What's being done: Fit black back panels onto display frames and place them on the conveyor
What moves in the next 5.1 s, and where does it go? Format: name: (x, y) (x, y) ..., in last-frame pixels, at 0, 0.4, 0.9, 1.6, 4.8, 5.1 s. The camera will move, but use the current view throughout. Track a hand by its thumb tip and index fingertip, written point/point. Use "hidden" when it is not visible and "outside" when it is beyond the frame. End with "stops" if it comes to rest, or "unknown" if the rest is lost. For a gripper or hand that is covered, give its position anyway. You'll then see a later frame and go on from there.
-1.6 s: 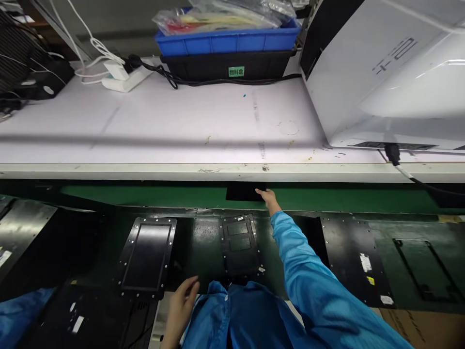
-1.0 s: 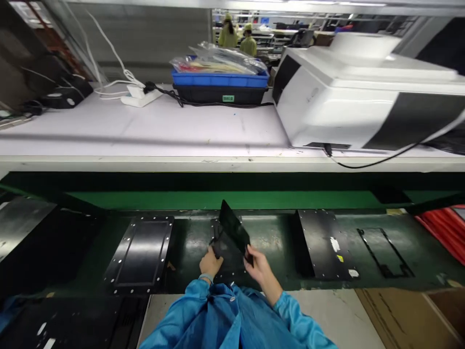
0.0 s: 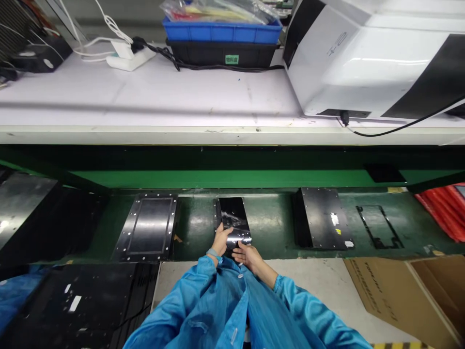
left hand: (235, 227)/(231, 221) (227, 224)/(226, 224) (222, 238)/(218, 233) (220, 246)/(215, 249) (199, 215)/(197, 209) (166, 241)/(155, 228)
right hand: (236, 242)/(239, 246) (244, 236)/(247, 241) (243, 236)/(245, 241) (246, 246)/(251, 245) (249, 214)/(250, 216) (252, 230)/(254, 232)

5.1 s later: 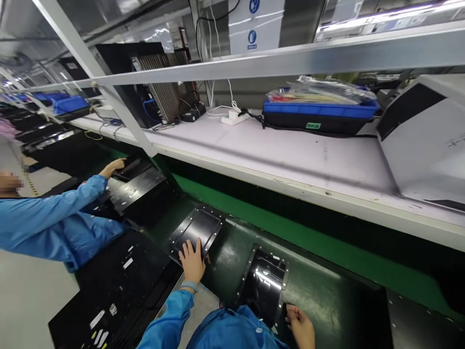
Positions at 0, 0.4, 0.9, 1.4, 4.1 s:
black back plate with white and yellow labels: (196, 234) (204, 248) (265, 287) (262, 291) outside
left hand: (198, 257)/(197, 240) (194, 266)/(194, 253) (249, 286)/(249, 279) (239, 286)/(237, 279) (206, 253)/(203, 242)
right hand: (285, 306)/(287, 311) (260, 279)/(259, 282) (283, 298)/(276, 305) (282, 314)/(279, 317) (221, 244)/(224, 242)

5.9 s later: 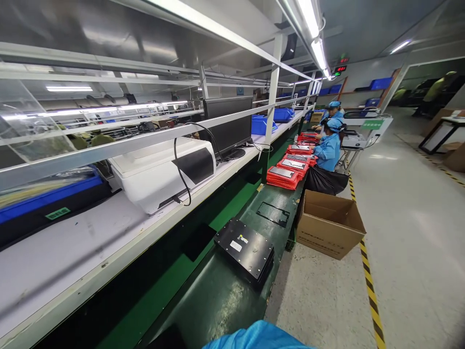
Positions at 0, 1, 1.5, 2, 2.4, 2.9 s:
glossy black display panel: (198, 241) (198, 241) (198, 241) (198, 241) (161, 255) hidden
black frame tray with cutouts: hidden outside (195, 337) (205, 330) stops

